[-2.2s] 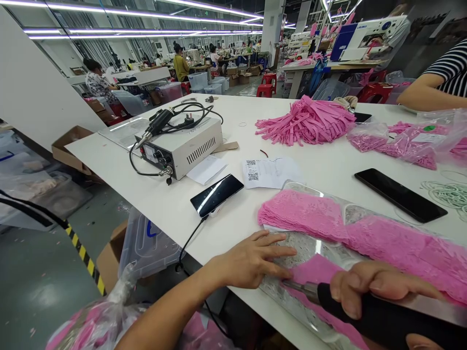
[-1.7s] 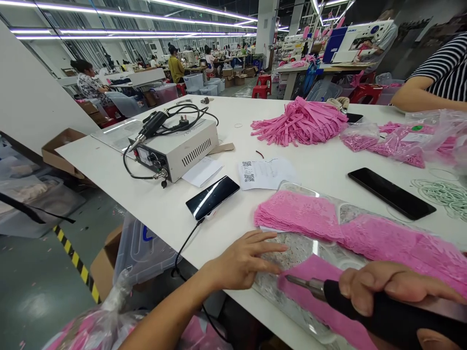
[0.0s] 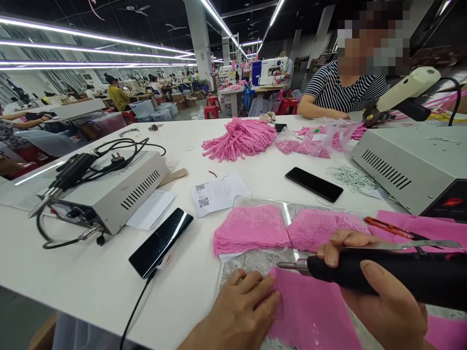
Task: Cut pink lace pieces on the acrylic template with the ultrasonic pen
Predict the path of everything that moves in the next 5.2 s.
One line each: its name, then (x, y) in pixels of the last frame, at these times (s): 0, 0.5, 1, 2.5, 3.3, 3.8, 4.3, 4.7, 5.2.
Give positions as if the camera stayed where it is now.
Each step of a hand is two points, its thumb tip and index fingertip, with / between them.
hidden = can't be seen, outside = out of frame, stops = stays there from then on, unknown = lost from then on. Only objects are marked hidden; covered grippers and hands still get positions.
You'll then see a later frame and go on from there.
black ultrasonic pen with metal tip: (390, 273) (408, 272) (393, 275) (352, 284) (345, 294) (332, 302) (327, 309) (369, 294) outside
left hand: (278, 307)/(282, 296) (284, 315)/(286, 291) (283, 316)/(284, 292) outside/(262, 321) outside/(264, 326) outside/(260, 330) outside/(261, 334) outside/(254, 334) (316, 317)/(322, 309)
right hand: (356, 255)/(351, 246) (374, 256)/(362, 245) (368, 261)/(357, 250) (343, 272)/(336, 264) (337, 282)/(330, 276) (327, 290)/(321, 286) (318, 302)/(314, 293) (358, 275)/(348, 265) outside

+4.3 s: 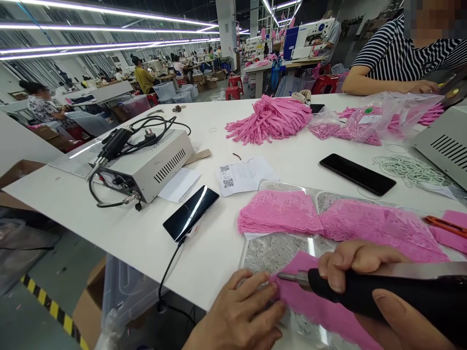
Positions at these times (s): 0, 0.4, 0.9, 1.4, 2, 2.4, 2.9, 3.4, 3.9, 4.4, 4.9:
black ultrasonic pen with metal tip: (387, 296) (449, 290) outside hidden hidden hidden hidden outside outside outside outside
left hand: (285, 330)/(286, 305) (275, 324)/(279, 304) (352, 302)/(357, 296) (373, 314)/(375, 294) (381, 321)/(376, 295) (382, 324)/(377, 295) (383, 326)/(366, 293) (334, 294)/(333, 272) (327, 289)/(325, 268) (325, 290)/(320, 267) (323, 289)/(321, 267)
right hand: (376, 286)/(367, 277) (437, 268)/(419, 256) outside outside outside outside outside outside outside outside outside

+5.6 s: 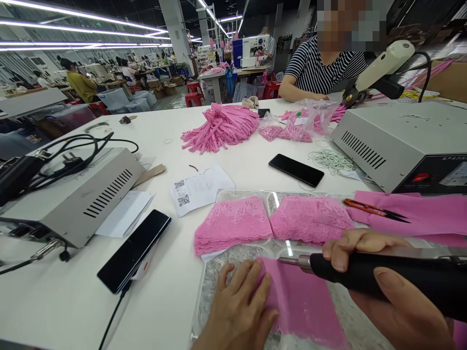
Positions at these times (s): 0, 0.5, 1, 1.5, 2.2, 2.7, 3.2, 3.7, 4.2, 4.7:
black ultrasonic pen with metal tip: (387, 277) (392, 279) outside outside outside outside hidden hidden hidden outside
left hand: (273, 302)/(272, 278) (274, 302)/(273, 278) outside/(307, 320) outside/(342, 338) outside/(340, 339) outside/(345, 340) outside/(346, 340) outside outside/(440, 348) outside
right hand: (370, 260)/(366, 254) (369, 262)/(365, 260) outside outside outside outside outside unknown

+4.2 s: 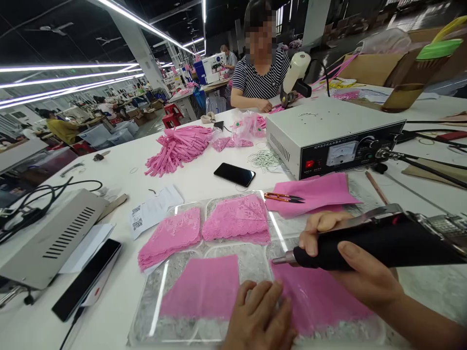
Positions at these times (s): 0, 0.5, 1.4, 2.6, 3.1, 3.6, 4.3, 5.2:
black ultrasonic pen with metal tip: (365, 244) (354, 244) (361, 253) (396, 293) hidden hidden (411, 260) (450, 255)
left hand: (295, 319)/(292, 304) (293, 323)/(292, 307) (294, 326)/(295, 313) (285, 335)/(295, 324) (287, 336)/(294, 321) (280, 299)/(291, 282) (280, 290)/(288, 273) (279, 287)/(285, 273)
right hand: (340, 238)/(328, 232) (325, 237)/(320, 236) (340, 248)/(331, 248) (393, 289)/(366, 278) unknown

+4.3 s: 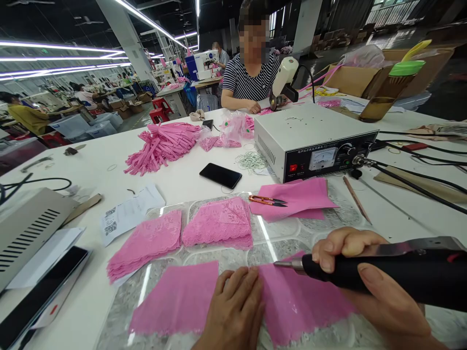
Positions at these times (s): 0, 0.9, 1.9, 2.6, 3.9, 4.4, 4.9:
black ultrasonic pen with metal tip: (379, 273) (413, 267) (458, 261) (454, 254) outside outside outside
left hand: (259, 299)/(268, 281) (257, 296)/(264, 280) (299, 298)/(303, 286) (314, 281)/(315, 267) (313, 283)/(319, 267) (313, 282)/(321, 267) (318, 284)/(325, 270)
right hand: (361, 260)/(351, 256) (393, 253)/(379, 247) (447, 244)/(434, 240) (451, 244)/(434, 237) outside outside/(462, 249) outside

